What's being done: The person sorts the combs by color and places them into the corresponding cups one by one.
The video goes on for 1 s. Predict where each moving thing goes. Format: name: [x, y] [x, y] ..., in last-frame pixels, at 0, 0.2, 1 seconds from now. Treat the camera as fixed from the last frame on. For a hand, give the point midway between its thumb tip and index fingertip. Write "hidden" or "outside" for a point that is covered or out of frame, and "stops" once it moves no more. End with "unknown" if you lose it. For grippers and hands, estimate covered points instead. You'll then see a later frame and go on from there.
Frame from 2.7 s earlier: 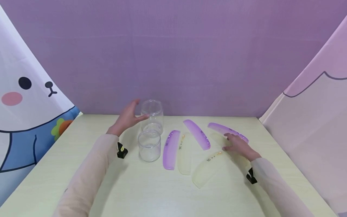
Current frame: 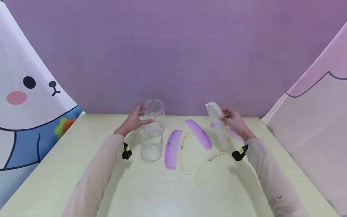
translucent cream comb: [220, 127] [215, 123] [194, 109]
right hand: [219, 115] [215, 113] [197, 101]

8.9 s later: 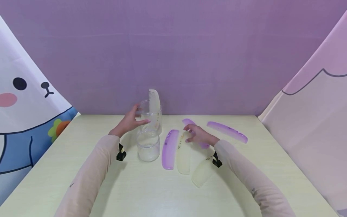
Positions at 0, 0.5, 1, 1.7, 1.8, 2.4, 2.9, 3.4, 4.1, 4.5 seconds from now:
translucent cream comb: [183, 153] [183, 153] [183, 153] [183, 153] [183, 153] [183, 152] [182, 152] [182, 150] [182, 147] [181, 145]
right hand: [184, 136] [184, 139] [183, 139] [183, 138] [182, 138] [183, 136] [182, 134] [183, 129] [183, 127] [182, 123]

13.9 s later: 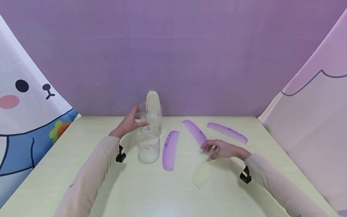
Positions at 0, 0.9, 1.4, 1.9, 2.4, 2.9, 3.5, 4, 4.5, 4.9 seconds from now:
translucent cream comb: [207, 169] [207, 169] [206, 169] [205, 169] [206, 168] [205, 163] [198, 143] [194, 126] [186, 112] [182, 103]
right hand: [204, 155] [207, 165] [208, 167] [208, 166] [210, 164] [209, 157] [202, 140] [197, 125] [189, 111] [185, 103]

